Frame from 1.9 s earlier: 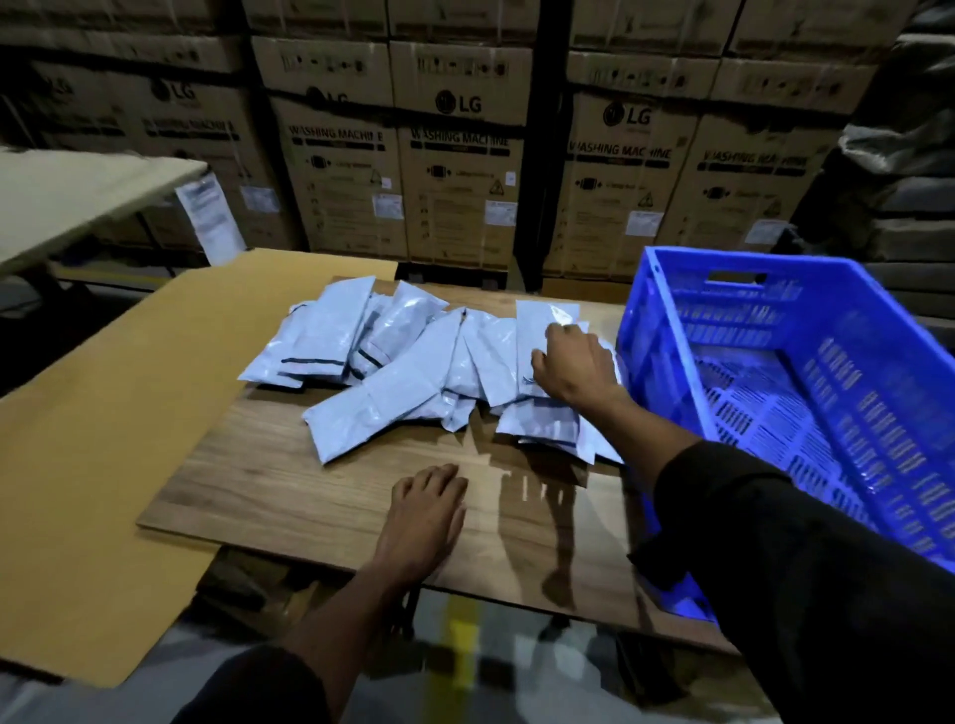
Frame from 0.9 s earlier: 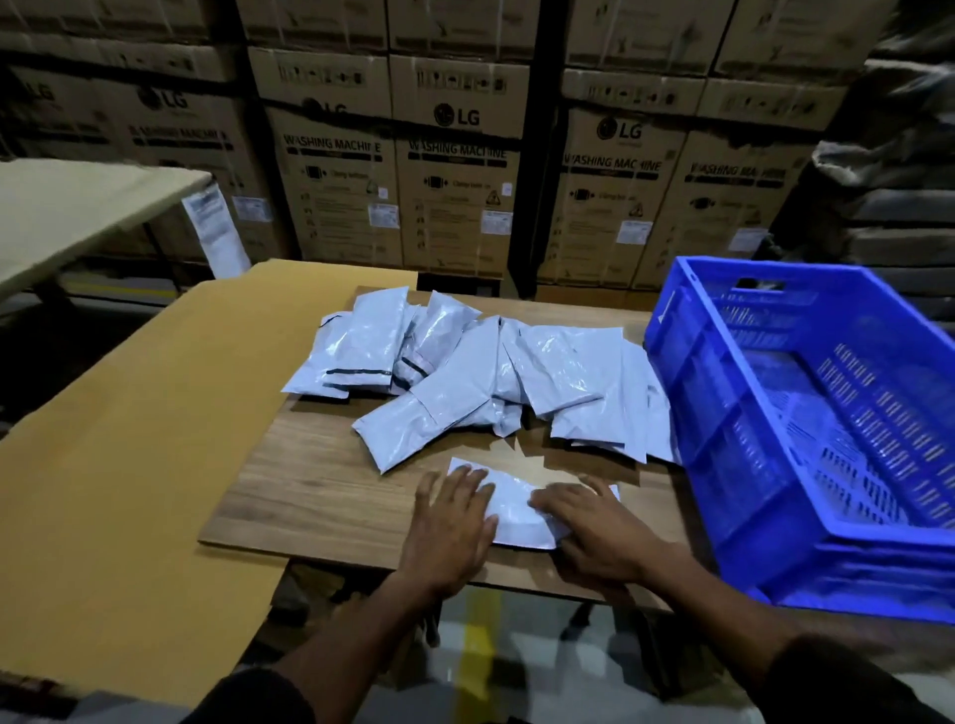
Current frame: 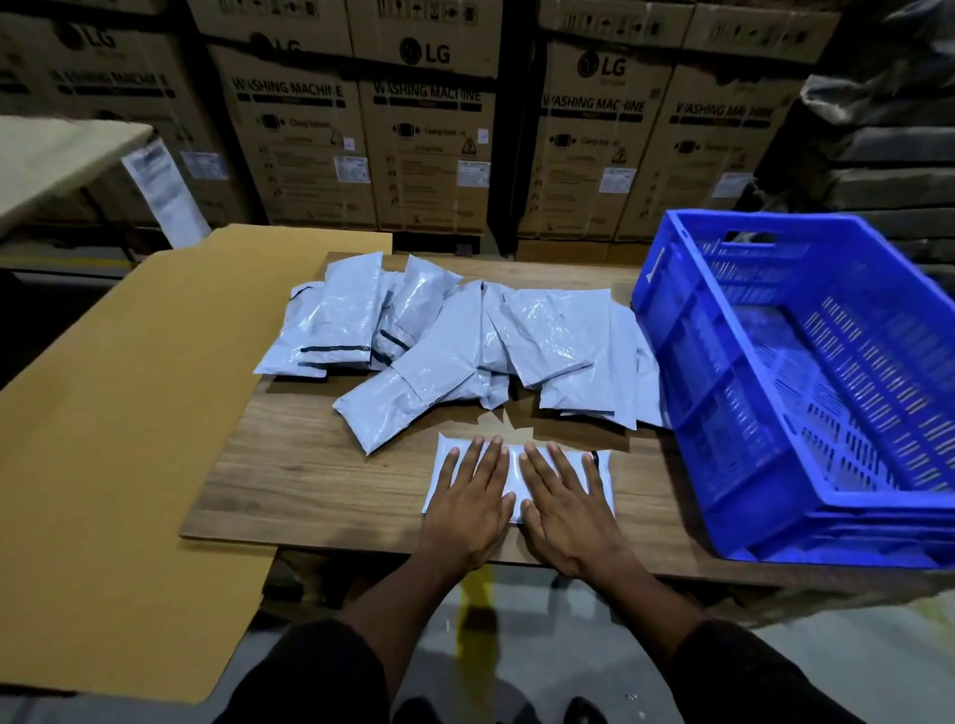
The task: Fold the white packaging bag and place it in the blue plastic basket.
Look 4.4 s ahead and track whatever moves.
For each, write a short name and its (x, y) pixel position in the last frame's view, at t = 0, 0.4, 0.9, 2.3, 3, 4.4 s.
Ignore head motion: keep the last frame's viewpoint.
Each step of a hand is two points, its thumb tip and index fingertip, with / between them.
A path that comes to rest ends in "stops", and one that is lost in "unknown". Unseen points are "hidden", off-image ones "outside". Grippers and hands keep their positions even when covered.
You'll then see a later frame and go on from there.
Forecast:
left hand: (506, 494)/(498, 455) (506, 496)/(497, 459) (488, 476)/(478, 453) (492, 486)/(467, 433) (482, 479)/(471, 448) (455, 499)/(476, 467)
right hand: (530, 505)/(528, 465) (527, 504)/(528, 466) (524, 501)/(526, 460) (553, 496)/(573, 452) (498, 499)/(507, 454) (533, 535)/(509, 517)

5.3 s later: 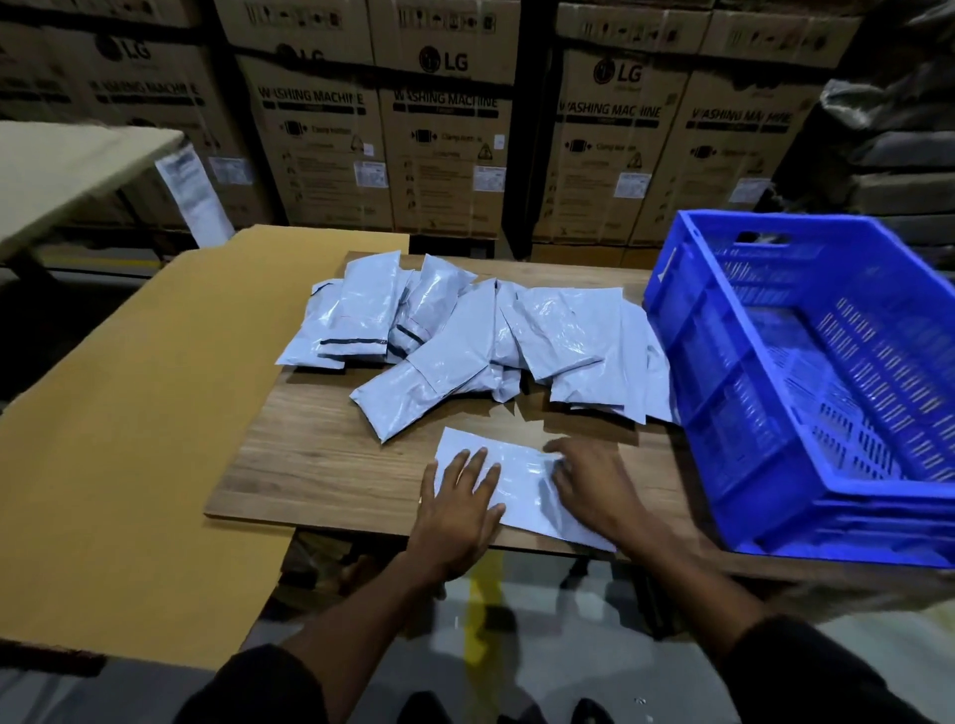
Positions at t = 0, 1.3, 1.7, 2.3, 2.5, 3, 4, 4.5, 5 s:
long white packaging bag with black stripe: (525, 487) (522, 483) (523, 485) (522, 486) (520, 487) (520, 469) (773, 296) (842, 357) (752, 375)
left hand: (495, 502)/(489, 471) (505, 492)/(495, 455) (479, 469)/(462, 439) (495, 494)/(488, 455) (494, 492)/(488, 446) (486, 509)/(483, 462) (587, 494)/(563, 449) (628, 497)/(599, 471) (628, 497)/(595, 468)
right hand: (560, 468)/(548, 455) (532, 502)/(546, 463) (561, 498)/(584, 459) (528, 514)/(541, 464) (525, 533)/(548, 468) (550, 505)/(550, 500) (779, 320)/(752, 285) (845, 371)/(805, 348) (753, 392)/(731, 349)

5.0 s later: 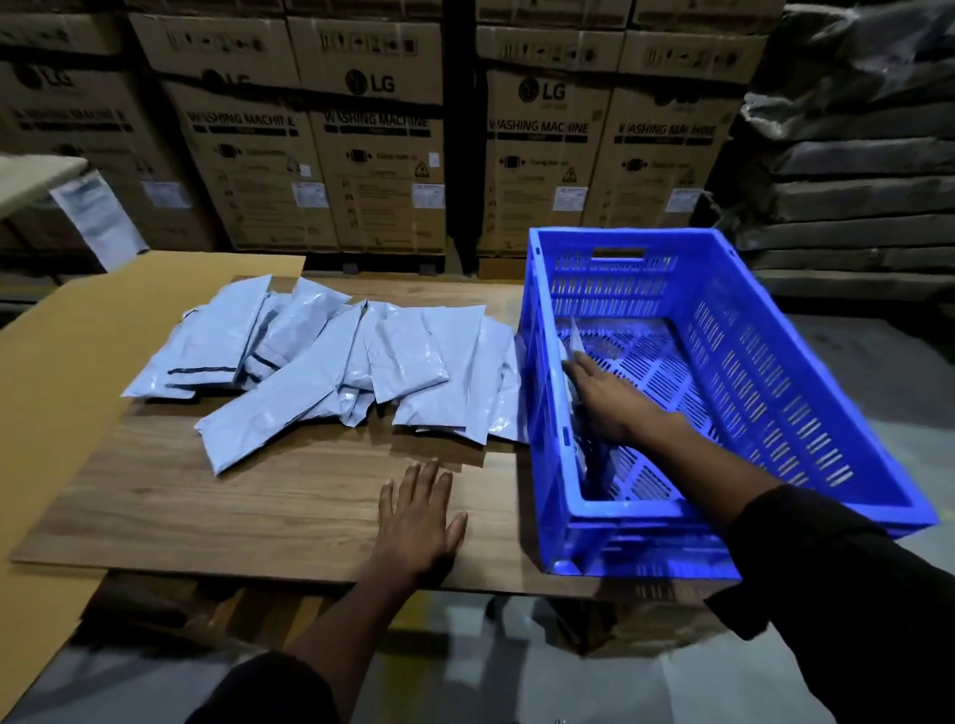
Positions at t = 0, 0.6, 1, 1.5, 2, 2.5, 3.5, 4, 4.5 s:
small white packaging bag: (404, 352) (404, 352) (404, 352) (392, 349) (347, 516) (376, 516) (371, 520) stops
left hand: (462, 520)/(443, 491) (447, 521)/(432, 494) (356, 500)/(347, 478) (328, 502)/(324, 477) (271, 496)/(278, 474) (352, 517)/(360, 486) (352, 530)/(353, 491) (345, 532)/(342, 492) (318, 531)/(328, 484)
right hand: (583, 409)/(566, 365) (579, 329)/(591, 319) (393, 355)/(414, 335) (380, 377)/(402, 341) (367, 553)/(361, 496) (360, 531)/(370, 490) (354, 528)/(364, 481) (361, 530)/(378, 484) (389, 526)/(406, 483)

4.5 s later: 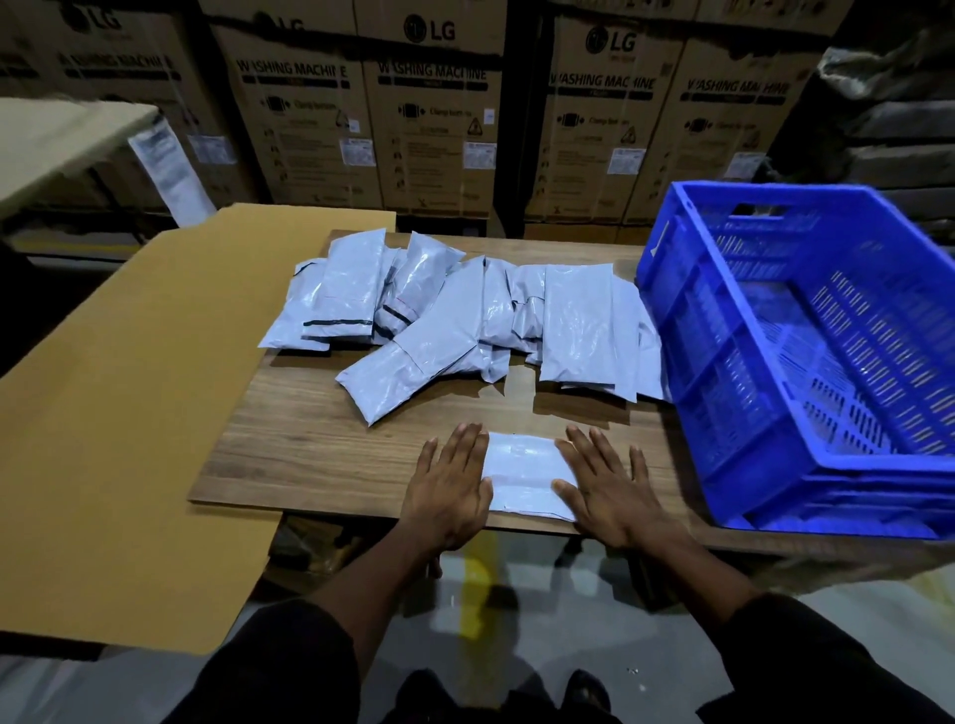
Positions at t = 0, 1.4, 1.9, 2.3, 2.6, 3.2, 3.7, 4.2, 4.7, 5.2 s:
small white packaging bag: (530, 476) (531, 476) (531, 472) (525, 455) (518, 427) (533, 457) (527, 463) (530, 467) (526, 461) (524, 446)
left hand: (484, 480)/(479, 436) (496, 479)/(486, 425) (512, 494)/(492, 434) (466, 472)/(491, 444) (475, 441)/(467, 394) (500, 450)/(501, 440) (503, 462)/(498, 447) (503, 467)/(482, 426) (513, 479)/(503, 439) (469, 479)/(494, 439)
right hand: (558, 477)/(561, 437) (554, 484)/(567, 430) (539, 503)/(545, 502) (543, 517)/(514, 505) (547, 464)/(535, 462) (519, 471)/(514, 454) (523, 481)/(521, 441) (549, 503)/(564, 448) (534, 503)/(532, 454) (558, 504)/(527, 499)

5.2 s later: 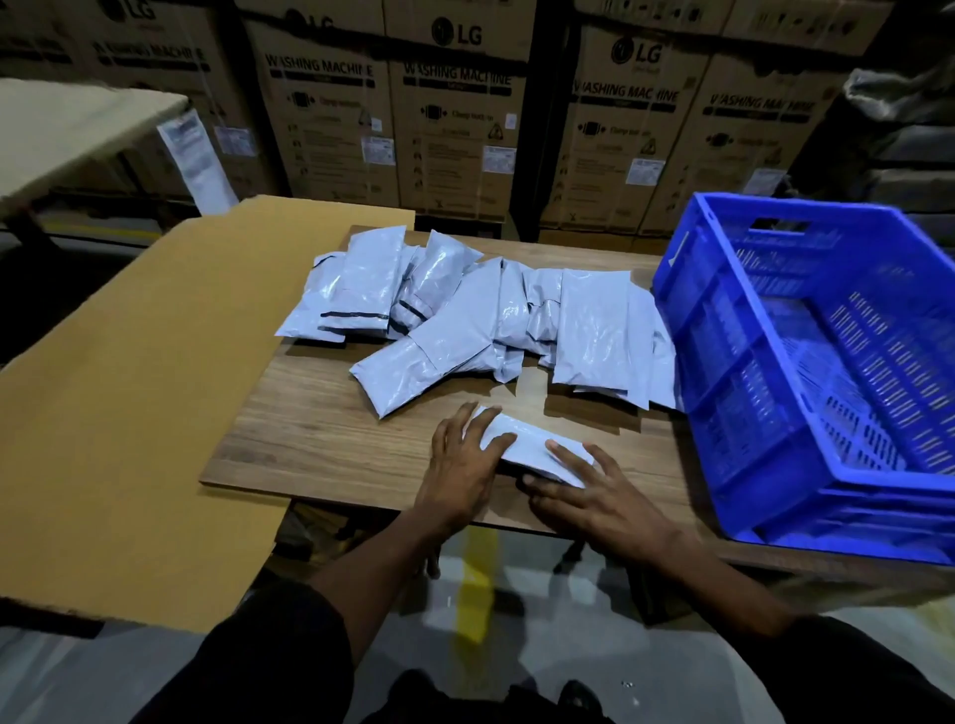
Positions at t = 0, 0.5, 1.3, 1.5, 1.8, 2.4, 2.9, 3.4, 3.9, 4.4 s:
small white packaging bag: (533, 448) (549, 451) (532, 465) (535, 468) (530, 463) (527, 441) (554, 400) (845, 237) (810, 358) (778, 352)
left hand: (476, 478)/(504, 439) (518, 466)/(514, 441) (518, 457)/(519, 422) (505, 465)/(514, 428) (493, 464)/(504, 421) (474, 459)/(502, 430) (504, 441)/(487, 390) (596, 472)/(574, 446) (610, 463)/(584, 447) (611, 460)/(586, 435)
right hand: (566, 508)/(534, 501) (592, 452)/(568, 438) (530, 473)/(535, 434) (537, 475)/(538, 431) (543, 488)/(540, 450) (537, 504)/(525, 485) (585, 441)/(552, 415) (840, 278)/(821, 242) (814, 368)/(790, 359) (762, 381)/(746, 355)

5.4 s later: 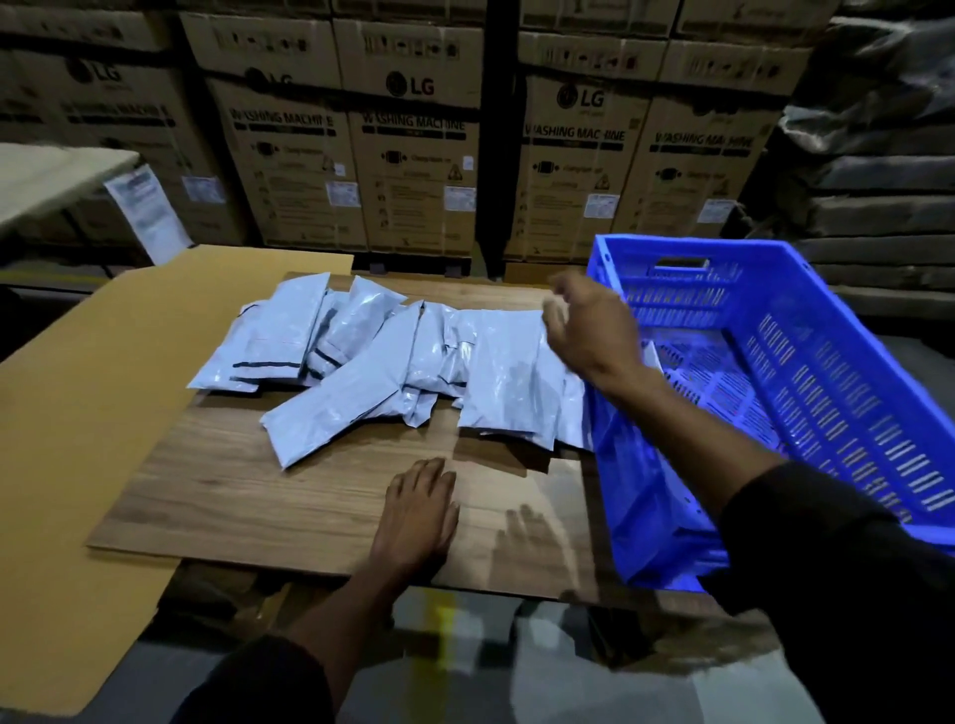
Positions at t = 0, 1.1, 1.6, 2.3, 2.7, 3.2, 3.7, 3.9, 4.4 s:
long white packaging bag: (501, 370) (449, 502) (449, 507) (448, 509) (452, 511) (442, 511) stops
left hand: (453, 507)/(445, 489) (399, 506)/(399, 463) (428, 508)/(436, 485) (428, 517)/(428, 474) (426, 522)/(419, 474) (409, 483)/(416, 465) (410, 511)/(416, 489) (410, 518)/(399, 479) (406, 490)/(415, 472)
right hand: (551, 302)/(554, 285) (455, 551)/(446, 477) (438, 532)/(447, 493) (438, 525)/(449, 490) (464, 525)/(497, 484) (444, 516)/(454, 480) (425, 532)/(448, 495) (441, 534)/(470, 494) (429, 529)/(441, 484)

